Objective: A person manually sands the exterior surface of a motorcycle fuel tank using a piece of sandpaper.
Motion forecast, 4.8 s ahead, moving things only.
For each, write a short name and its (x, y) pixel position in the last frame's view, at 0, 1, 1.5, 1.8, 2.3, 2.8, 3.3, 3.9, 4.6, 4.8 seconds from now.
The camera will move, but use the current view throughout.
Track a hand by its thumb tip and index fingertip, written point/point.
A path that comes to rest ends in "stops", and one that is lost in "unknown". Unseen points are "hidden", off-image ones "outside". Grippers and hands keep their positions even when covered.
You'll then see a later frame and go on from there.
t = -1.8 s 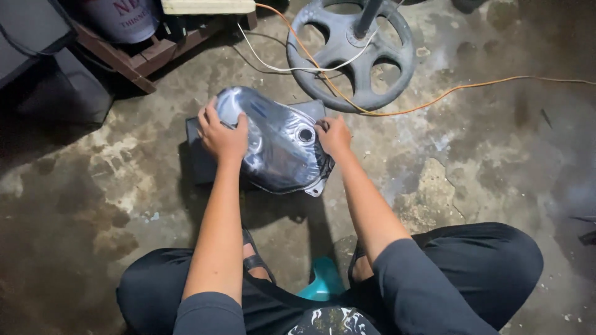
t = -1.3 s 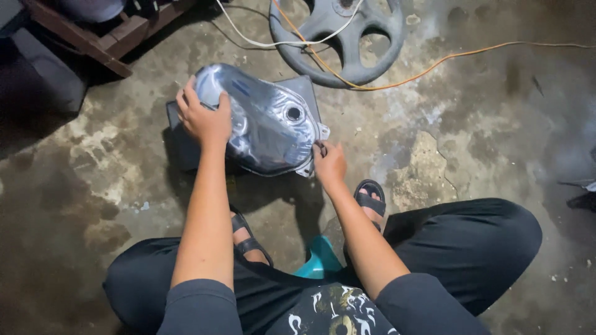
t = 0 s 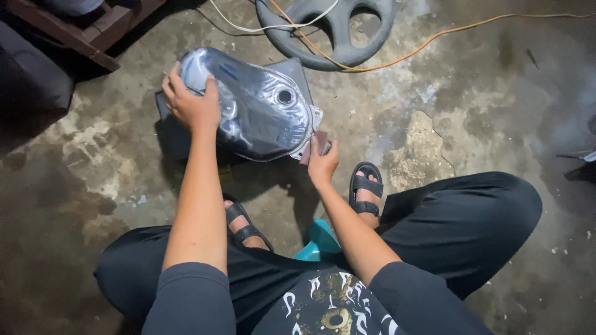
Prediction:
metal motorcycle fuel tank: (250, 106) (243, 108) (249, 113) (251, 110) (250, 109) (252, 108) (246, 84) (253, 75) (253, 81) (253, 76)
reddish-brown piece of sandpaper: (317, 146) (326, 108) (344, 104) (342, 120) (339, 120) (341, 116) (332, 85) (340, 79) (360, 91) (353, 89)
left hand: (212, 81)/(180, 67) (160, 92)/(178, 108) (174, 91)/(197, 107) (187, 99)/(186, 112) (231, 125)/(184, 109) (207, 90)/(189, 99) (206, 94)/(197, 92) (213, 97)/(204, 95) (209, 103)/(199, 102) (211, 105)/(200, 102)
right hand: (313, 137)/(327, 138) (321, 96)/(332, 96) (325, 92)/(329, 90) (315, 106)/(326, 119) (319, 108)/(320, 120) (320, 112)/(326, 117) (322, 94)/(332, 95) (328, 87)/(340, 89) (321, 79)/(332, 81) (314, 65)/(321, 57)

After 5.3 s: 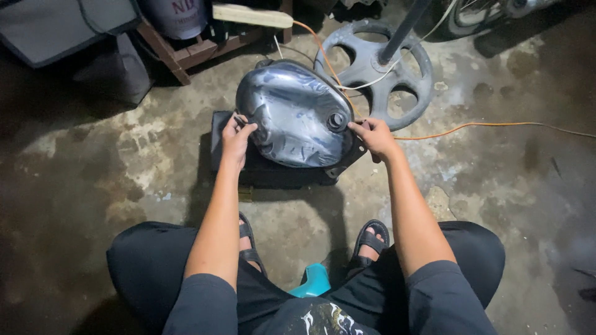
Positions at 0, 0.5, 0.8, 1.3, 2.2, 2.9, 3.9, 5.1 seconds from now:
metal motorcycle fuel tank: (295, 116) (303, 114) (299, 115) (302, 114) (305, 115) (299, 115) (310, 115) (259, 123)
reddish-brown piece of sandpaper: (372, 147) (377, 151) (377, 149) (358, 121) hidden (352, 123) (375, 136) hidden
left hand: (256, 126)/(247, 121) (272, 120)/(263, 113) (261, 120)/(256, 116) (277, 124)/(266, 118) (281, 132)/(271, 126) (275, 129)/(265, 124) (286, 126)/(278, 112) (295, 123)/(252, 118)
right hand: (346, 127)/(357, 137) (357, 126)/(360, 131) (351, 127)/(355, 126) (352, 120)/(360, 97) (327, 143)/(331, 110) (343, 125)/(351, 123) (365, 135)/(366, 125) (310, 185)/(313, 171)

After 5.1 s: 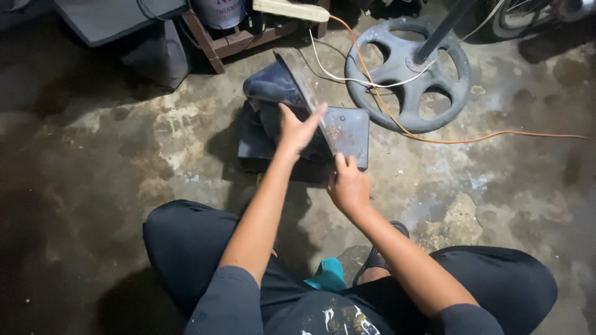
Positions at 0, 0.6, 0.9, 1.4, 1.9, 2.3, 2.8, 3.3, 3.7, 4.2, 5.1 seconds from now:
metal motorcycle fuel tank: (289, 110) (308, 101) (318, 114) (303, 136) (299, 130) (294, 134) (291, 127) stops
reddish-brown piece of sandpaper: hidden (340, 183) (403, 152) (361, 147) (330, 143) (323, 142) (303, 126) (312, 138) (304, 121) (301, 136) (304, 124)
left hand: (325, 111)/(282, 105) (324, 134)/(313, 109) (301, 138)/(304, 110) (266, 95)/(280, 85) (282, 80)/(277, 60) (288, 96)/(287, 92) (283, 95)/(279, 81) (287, 97)/(284, 84) (284, 96)/(281, 83) (278, 95)/(275, 77) (286, 96)/(277, 81)
right hand: (333, 175)/(337, 162) (320, 188)/(325, 170) (390, 144)/(395, 130) (359, 145)/(363, 133) (327, 145)/(337, 151) (323, 143)/(330, 139) (296, 130)/(313, 132) (304, 140)/(324, 146) (298, 127)/(316, 128) (294, 137)/(308, 142) (298, 127)/(311, 130)

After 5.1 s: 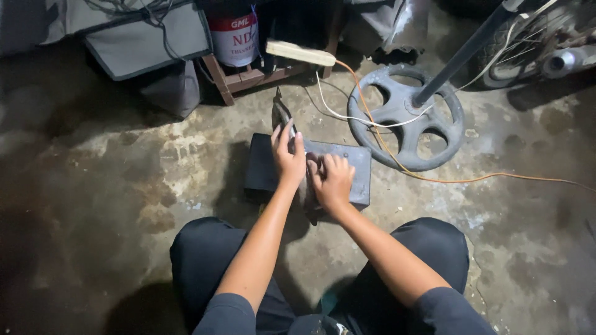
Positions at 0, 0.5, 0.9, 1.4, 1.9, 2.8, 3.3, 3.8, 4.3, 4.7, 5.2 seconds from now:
reddish-brown piece of sandpaper: (315, 162) (316, 157) (319, 151) (314, 157) (313, 157) (314, 156) (316, 156) (323, 151) (320, 152) (320, 156) (324, 149)
right hand: (309, 164)/(321, 168) (309, 157)/(322, 164) (313, 153)/(327, 158) (306, 160)/(322, 164) (307, 158)/(319, 165) (308, 158)/(323, 164) (309, 159)/(321, 166) (316, 152)/(330, 159) (312, 154)/(326, 160) (314, 157)/(325, 165) (318, 149)/(330, 157)

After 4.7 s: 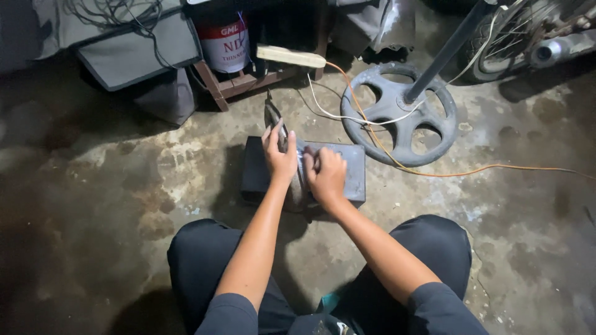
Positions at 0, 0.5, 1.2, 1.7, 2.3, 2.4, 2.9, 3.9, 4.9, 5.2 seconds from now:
reddish-brown piece of sandpaper: (311, 155) (315, 148) (305, 160) (309, 154) (313, 154) (308, 157) (306, 165) (305, 150) (305, 152) (303, 141)
right hand: (305, 157)/(317, 164) (309, 149)/(322, 157) (300, 164)/(313, 169) (301, 157)/(314, 164) (304, 160)/(316, 164) (301, 160)/(315, 162) (301, 168)/(312, 169) (298, 154)/(312, 154) (300, 156)/(315, 151) (294, 141)/(311, 137)

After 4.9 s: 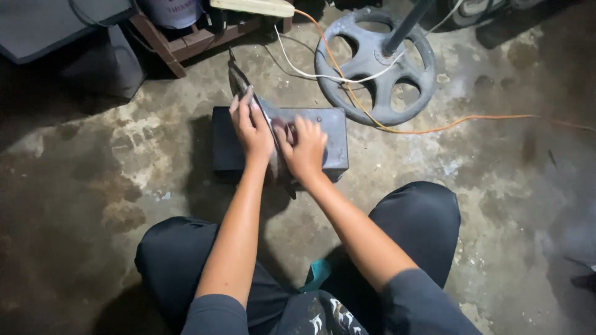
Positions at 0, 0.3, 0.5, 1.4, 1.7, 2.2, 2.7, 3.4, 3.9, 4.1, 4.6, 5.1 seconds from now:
metal motorcycle fuel tank: (273, 129) (271, 132) (274, 131) (274, 133) (276, 136) (278, 133) (273, 134) (280, 137) (278, 137) (277, 135) (282, 120) (275, 115)
reddish-brown piece of sandpaper: (282, 127) (278, 114) (285, 117) (275, 101) (284, 118) (289, 147) (279, 128) (304, 153) (294, 141) (292, 146) (295, 126) (298, 121)
left hand: (254, 103)/(251, 90) (252, 107)/(250, 94) (257, 108)/(254, 95) (255, 106)/(253, 92) (258, 107)/(256, 94) (251, 106)/(250, 92) (253, 104)/(246, 92) (270, 114)/(250, 88) (265, 111)/(251, 90) (268, 110)/(254, 90) (271, 106)/(264, 89) (261, 98)/(246, 80)
right hand: (277, 132)/(292, 124) (268, 114)/(286, 107) (274, 117)/(292, 118) (262, 101)/(280, 106) (276, 116)/(290, 118) (281, 150)/(297, 154) (273, 129)/(288, 128) (298, 156)/(312, 155) (286, 144)/(300, 143) (285, 146)/(298, 149) (288, 128)/(302, 125) (293, 121)/(304, 126)

